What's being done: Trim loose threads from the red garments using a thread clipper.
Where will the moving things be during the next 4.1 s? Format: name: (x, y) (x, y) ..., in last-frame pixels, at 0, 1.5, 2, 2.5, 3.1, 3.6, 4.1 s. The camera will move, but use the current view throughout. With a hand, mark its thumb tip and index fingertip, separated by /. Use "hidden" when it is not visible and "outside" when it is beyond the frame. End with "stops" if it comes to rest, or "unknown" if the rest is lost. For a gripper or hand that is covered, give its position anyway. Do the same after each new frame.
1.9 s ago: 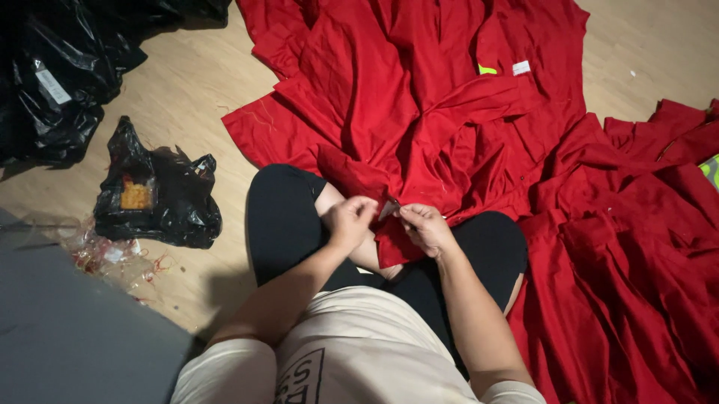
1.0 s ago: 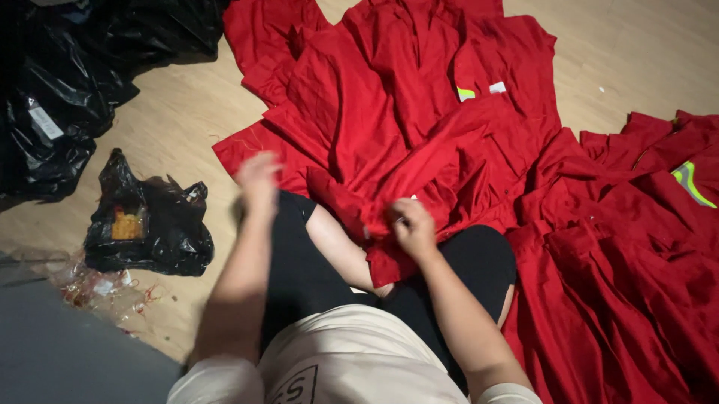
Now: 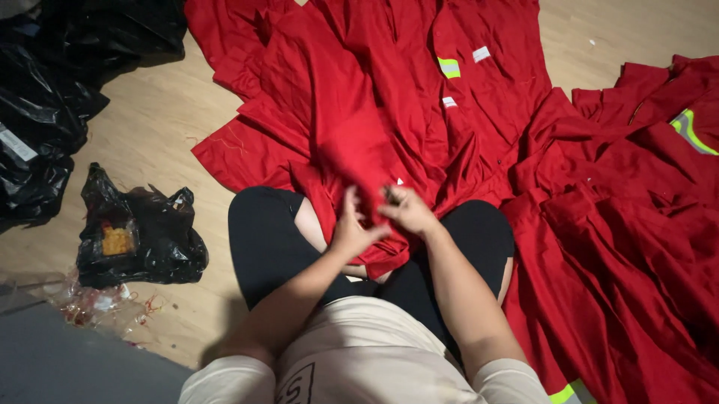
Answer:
black thread clipper: (389, 196) (429, 169) (387, 215) (374, 202) (396, 198) (454, 167) (445, 157)
left hand: (389, 234)/(370, 197) (367, 248)/(370, 240) (377, 199)/(372, 198) (365, 200)/(366, 201) (368, 211)/(366, 203) (359, 192)/(353, 183) (362, 136)/(357, 125)
right hand: (379, 209)/(381, 197) (409, 175)/(413, 176) (375, 226)/(381, 223) (363, 206)/(366, 196) (382, 202)/(387, 199) (438, 164)/(439, 171) (432, 158)/(433, 167)

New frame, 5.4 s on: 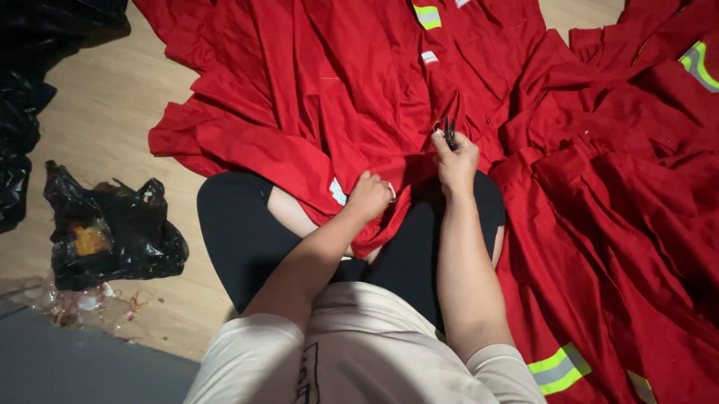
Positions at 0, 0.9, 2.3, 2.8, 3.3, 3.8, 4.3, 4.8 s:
red work shirt: (359, 101) (359, 103) (357, 102) (352, 103) (352, 103) (352, 103) (358, 93) (379, 91)
black thread clipper: (449, 135) (413, 145) (386, 162) (380, 165) (397, 148) (422, 131) (469, 118) (476, 126)
left hand: (391, 190)/(388, 196) (368, 178)/(369, 178) (379, 171)/(379, 167) (346, 158)/(349, 160) (207, 160)/(209, 158) (122, 247)/(111, 284) (331, 119)/(321, 109) (391, 94)/(351, 94)
right hand: (434, 133)/(437, 140) (398, 152)/(401, 158) (372, 177)/(369, 173) (368, 177)/(362, 154) (381, 162)/(382, 149) (408, 137)/(412, 123) (450, 129)/(461, 112) (448, 137)/(445, 113)

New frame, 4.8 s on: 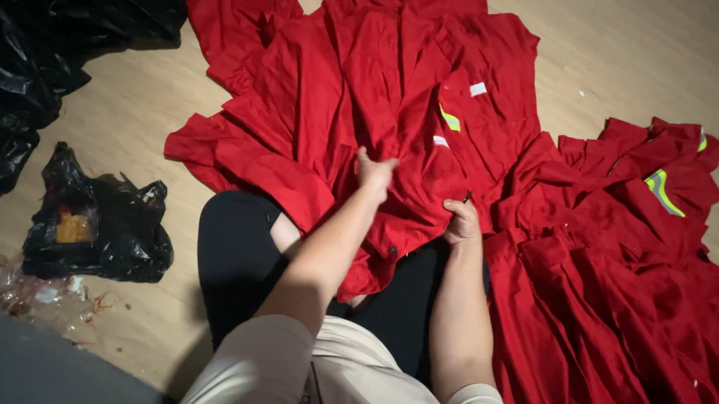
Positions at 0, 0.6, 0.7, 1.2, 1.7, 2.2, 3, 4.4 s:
red work shirt: (388, 151) (367, 153) (368, 151) (364, 151) (365, 152) (362, 158) (362, 153) (364, 152)
black thread clipper: (466, 200) (417, 199) (388, 198) (404, 197) (432, 196) (379, 220) (407, 208) (352, 181)
left hand: (397, 156)/(361, 147) (326, 160)/(318, 143) (333, 164)/(325, 147) (331, 170)/(320, 152) (328, 170)/(311, 158) (367, 221)/(354, 202) (354, 218)/(340, 197) (331, 185)/(318, 166)
right hand: (440, 205)/(441, 183) (402, 189)/(413, 177) (375, 197)/(385, 182) (386, 189)/(389, 185) (405, 192)/(412, 187) (366, 226)/(369, 217) (387, 210)/(392, 205) (340, 181)/(340, 174)

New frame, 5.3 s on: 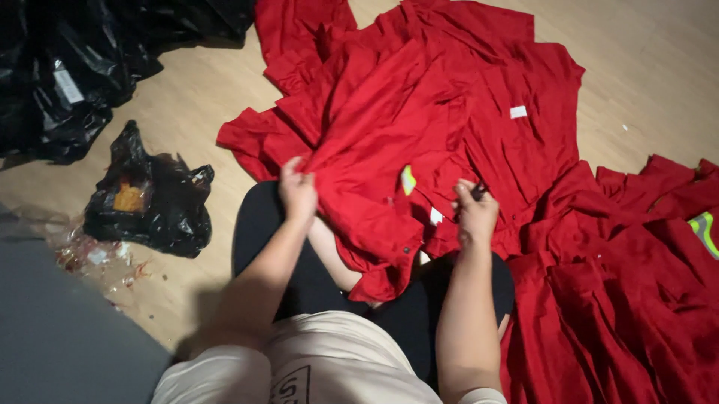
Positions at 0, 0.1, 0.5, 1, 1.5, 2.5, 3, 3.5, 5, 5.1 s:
red work shirt: (388, 157) (390, 156) (389, 155) (389, 155) (389, 155) (391, 152) (403, 158) (397, 163) (408, 170) (408, 171)
black thread clipper: (476, 193) (484, 194) (412, 198) (397, 205) (375, 213) (427, 186) (473, 183) (448, 195) (468, 189) (469, 187)
left hand: (314, 173)/(299, 155) (310, 171)/(292, 152) (398, 215)/(406, 196) (369, 203)/(370, 203) (205, 200)/(207, 202) (388, 176)/(382, 157) (383, 272)/(394, 248) (377, 282)/(390, 260) (422, 203)/(419, 198) (414, 196)/(412, 192)
right hand: (455, 185)/(458, 181) (458, 187)/(463, 183) (388, 204)/(400, 197) (379, 220)/(378, 183) (360, 224)/(355, 205) (413, 181)/(412, 178) (460, 171)/(461, 171) (426, 196)/(441, 198) (460, 180)/(462, 187) (460, 179)/(461, 185)

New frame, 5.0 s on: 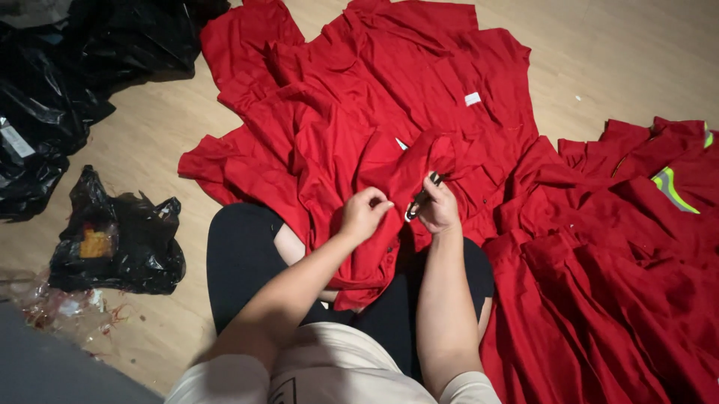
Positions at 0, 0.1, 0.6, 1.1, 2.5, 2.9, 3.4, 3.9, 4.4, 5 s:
black thread clipper: (431, 183) (432, 182) (436, 178) (342, 246) (440, 193) (439, 194) (442, 184) (415, 191) (433, 192) (424, 198)
left hand: (390, 203)/(386, 200) (381, 199)/(378, 195) (284, 155)/(284, 147) (342, 160)/(346, 154) (390, 193)/(391, 181) (419, 209)/(421, 186) (384, 168)/(385, 168) (396, 179)/(399, 179) (319, 209)/(318, 200) (77, 298)/(86, 316)
right hand: (423, 176)/(426, 182) (422, 175)/(424, 180) (414, 182)/(424, 176) (340, 255)/(317, 246) (425, 199)/(427, 193) (424, 198)/(420, 191) (423, 185)/(425, 178) (397, 190)/(404, 174) (407, 212)/(420, 179) (403, 214)/(413, 189)

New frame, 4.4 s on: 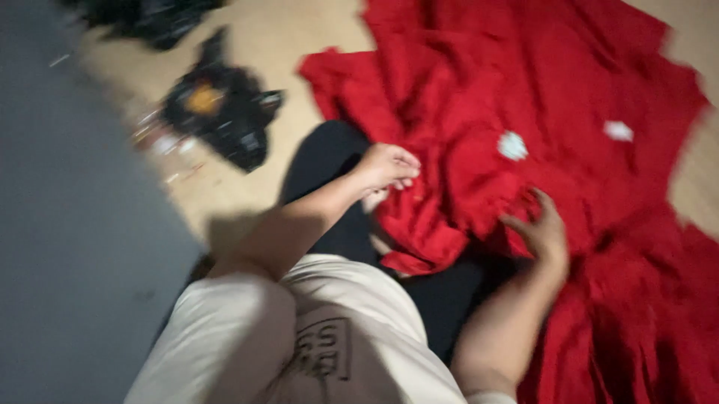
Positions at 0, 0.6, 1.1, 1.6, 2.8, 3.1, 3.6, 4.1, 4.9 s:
red work shirt: (477, 168) (477, 168) (477, 168) (470, 163) (467, 156) (467, 154) (465, 154) (465, 158) (465, 161)
black thread clipper: (532, 209) (517, 210) (497, 199) (548, 213) (504, 192) (441, 197) (517, 198) (449, 201) (505, 208)
left hand: (413, 171)/(414, 161) (175, 146)/(174, 165) (411, 157)/(405, 148) (434, 143)/(443, 141) (408, 120)/(426, 117) (401, 125)/(416, 122) (414, 129)/(399, 107) (438, 196)/(439, 192) (334, 90)/(339, 103)
right hand: (495, 215)/(524, 189) (488, 215)/(509, 195) (482, 195)/(485, 183) (540, 199)/(547, 191) (479, 180)/(480, 178) (422, 195)/(425, 193) (499, 182)/(503, 181) (436, 196)/(445, 189) (485, 205)/(501, 196)

